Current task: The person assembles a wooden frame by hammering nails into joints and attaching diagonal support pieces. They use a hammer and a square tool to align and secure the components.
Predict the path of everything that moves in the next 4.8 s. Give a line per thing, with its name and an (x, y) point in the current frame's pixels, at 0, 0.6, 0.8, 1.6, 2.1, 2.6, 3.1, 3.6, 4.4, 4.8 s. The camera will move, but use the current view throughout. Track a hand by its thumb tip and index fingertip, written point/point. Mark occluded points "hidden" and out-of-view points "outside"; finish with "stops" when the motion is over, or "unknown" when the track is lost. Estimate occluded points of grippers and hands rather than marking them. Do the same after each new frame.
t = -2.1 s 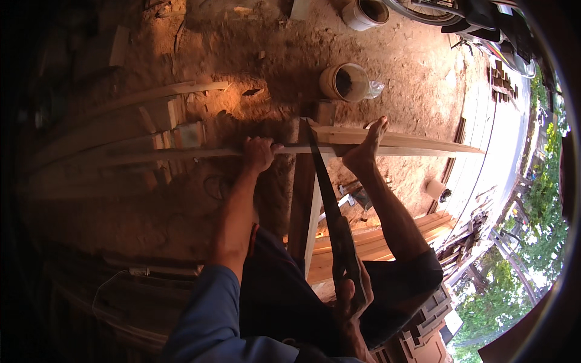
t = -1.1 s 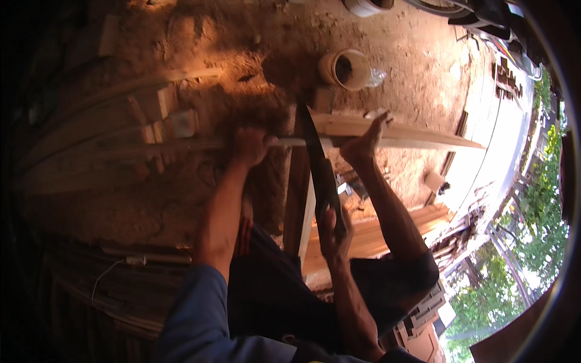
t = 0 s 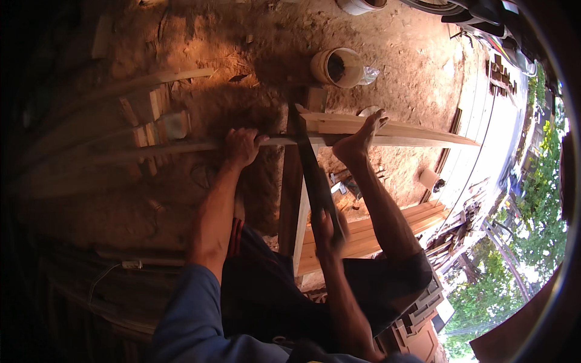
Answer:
hand saw: (313, 177) (310, 168) (311, 202) (451, 270) (467, 177) (365, 69) (340, 65) (365, 93) stops
thin wooden strip: (150, 152) (143, 152) (130, 153) (207, 180) (200, 218) (266, 251) (338, 278) (323, 258) (326, 268) (290, 274)
thin wooden strip: (392, 142) (392, 142) (392, 142) (392, 142) (392, 142) (392, 142) (392, 142) (388, 128) (507, 185) (417, 96)
left hand: (266, 137)/(255, 139) (263, 132)/(251, 134) (236, 132)/(227, 132) (236, 194)/(220, 195) (230, 223)/(219, 230) (273, 268)/(266, 272) (331, 247)/(333, 253) (321, 217)/(321, 221) (362, 231)/(358, 230) (366, 251)/(356, 254)
right hand: (324, 218)/(324, 212) (317, 204)/(315, 203) (321, 250)/(321, 243) (404, 345)/(392, 318) (439, 220)/(433, 209) (380, 106)/(374, 103) (372, 103)/(371, 93) (386, 137)/(387, 130) (549, 197)/(555, 193) (466, 113)/(470, 105)

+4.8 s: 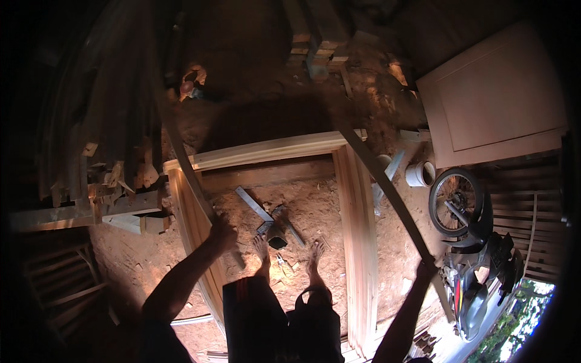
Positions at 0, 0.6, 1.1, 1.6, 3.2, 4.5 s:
thin wooden strip: (182, 154) (226, 177) (231, 180) (231, 173) (223, 197) (223, 197)
thin wooden strip: (404, 213) (336, 184) (329, 173) (337, 173) (339, 168) (348, 187)
small dark nail container: (276, 236) (276, 236) (276, 236) (276, 236) (276, 236) (273, 221)
left hand: (235, 250)/(225, 239) (199, 285)/(197, 286) (220, 268)/(222, 265) (221, 207)/(214, 193) (204, 274)/(193, 279) (263, 220)/(262, 217)
right hand: (424, 258)/(430, 257) (362, 218)/(355, 216) (342, 210)/(357, 204) (356, 201)/(357, 189) (376, 183)/(382, 180) (366, 175)/(376, 170)

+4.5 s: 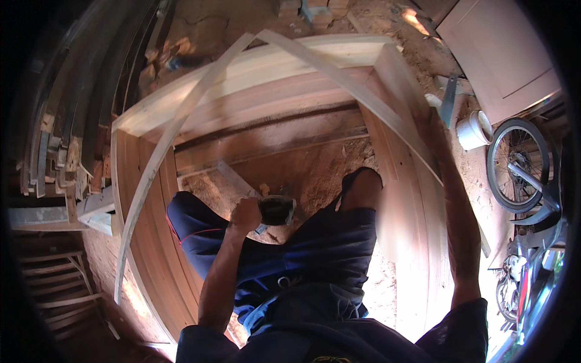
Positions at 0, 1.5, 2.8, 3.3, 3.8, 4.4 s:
thin wooden strip: (165, 143) (172, 137) (165, 161) (166, 168) (165, 168) (173, 142)
thin wooden strip: (395, 123) (389, 131) (385, 119) (380, 120) (377, 123) (386, 138)
small dark nail container: (275, 211) (279, 167) stops
left hand: (257, 210)/(256, 205) (144, 198)/(134, 193) (145, 206)/(136, 198) (152, 216)/(138, 204) (150, 217)/(137, 205) (143, 230)/(131, 217)
right hand: (417, 113)/(428, 107) (397, 144)/(406, 132) (398, 128)/(404, 112) (389, 139)/(398, 121) (387, 141)/(394, 123) (399, 149)/(409, 128)

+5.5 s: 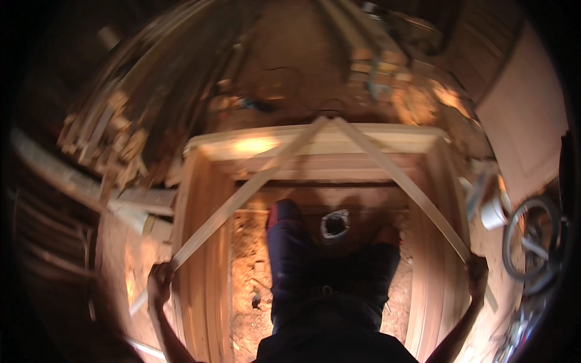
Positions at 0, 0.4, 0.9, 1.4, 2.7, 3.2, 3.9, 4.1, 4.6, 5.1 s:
thin wooden strip: (227, 211) (222, 220) (220, 226) (226, 223) (243, 195) stops
thin wooden strip: (425, 204) hidden hidden hidden (415, 197) stops
hammer: hidden hidden hidden hidden hidden (331, 266) (337, 274) (375, 280) (393, 297) (395, 290)
left hand: (171, 274)/(168, 265) (176, 274)/(171, 264) (177, 280)/(171, 265) (174, 280)/(171, 272) (199, 271)/(187, 252) (320, 278)/(312, 275) (328, 229)/(331, 229) (329, 240)/(328, 241) (332, 240)/(329, 240) (328, 233)/(328, 232)

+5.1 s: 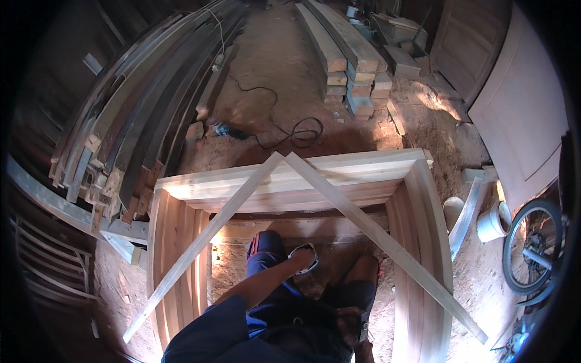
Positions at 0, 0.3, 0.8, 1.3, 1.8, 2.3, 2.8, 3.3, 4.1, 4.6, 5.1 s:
hammer: (363, 331) (377, 306) (356, 305) (326, 264) (328, 205) (304, 182) (332, 181) (361, 184) (300, 174) (297, 169) (294, 166)
small metal nail: hidden hidden (261, 232) (263, 157) (268, 164) stops
left hand: (306, 262)/(306, 261) (306, 254)/(307, 254) (270, 229)/(266, 232) (268, 154)/(267, 154) (272, 161)/(272, 159) (273, 167)/(272, 164) (277, 167)/(277, 164) (275, 167)/(275, 163) (274, 167)/(273, 164) (274, 169)/(274, 165) (260, 160)/(264, 155)
right hand: (338, 319)/(341, 311) (357, 304)/(354, 300) (356, 302)/(350, 299) (311, 304)/(320, 289) (327, 265)/(333, 248) (315, 232)/(324, 210) (332, 229)/(345, 216) (361, 231)/(369, 228) (320, 216)/(327, 196) (314, 217)/(322, 197) (314, 211)/(323, 189)

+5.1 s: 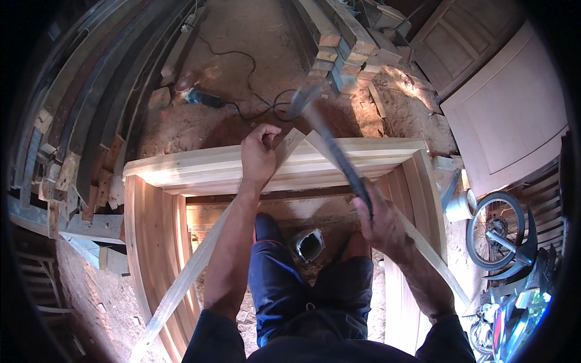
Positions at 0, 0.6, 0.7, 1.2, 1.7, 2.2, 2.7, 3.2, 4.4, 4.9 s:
hammer: (334, 150) (348, 138) (350, 146) (330, 165) (366, 144) (331, 161) (363, 155) (321, 159) (366, 273) (364, 265)
left hand: (271, 136)/(277, 131) (269, 136)/(276, 131) (268, 136)/(275, 130) (270, 135)/(276, 129) (267, 137)/(275, 129) (267, 136)/(276, 129) (266, 136)/(275, 130) (261, 128)/(268, 124) (319, 237)/(319, 235) (312, 242)/(309, 243)
right hand: (361, 200)/(366, 177) (364, 203)/(370, 180) (361, 200)/(367, 178) (355, 205)/(359, 184) (360, 204)/(367, 183) (352, 205)/(357, 184) (358, 203)/(361, 186) (343, 205)/(347, 191) (357, 299)/(359, 301) (355, 290)/(355, 294)

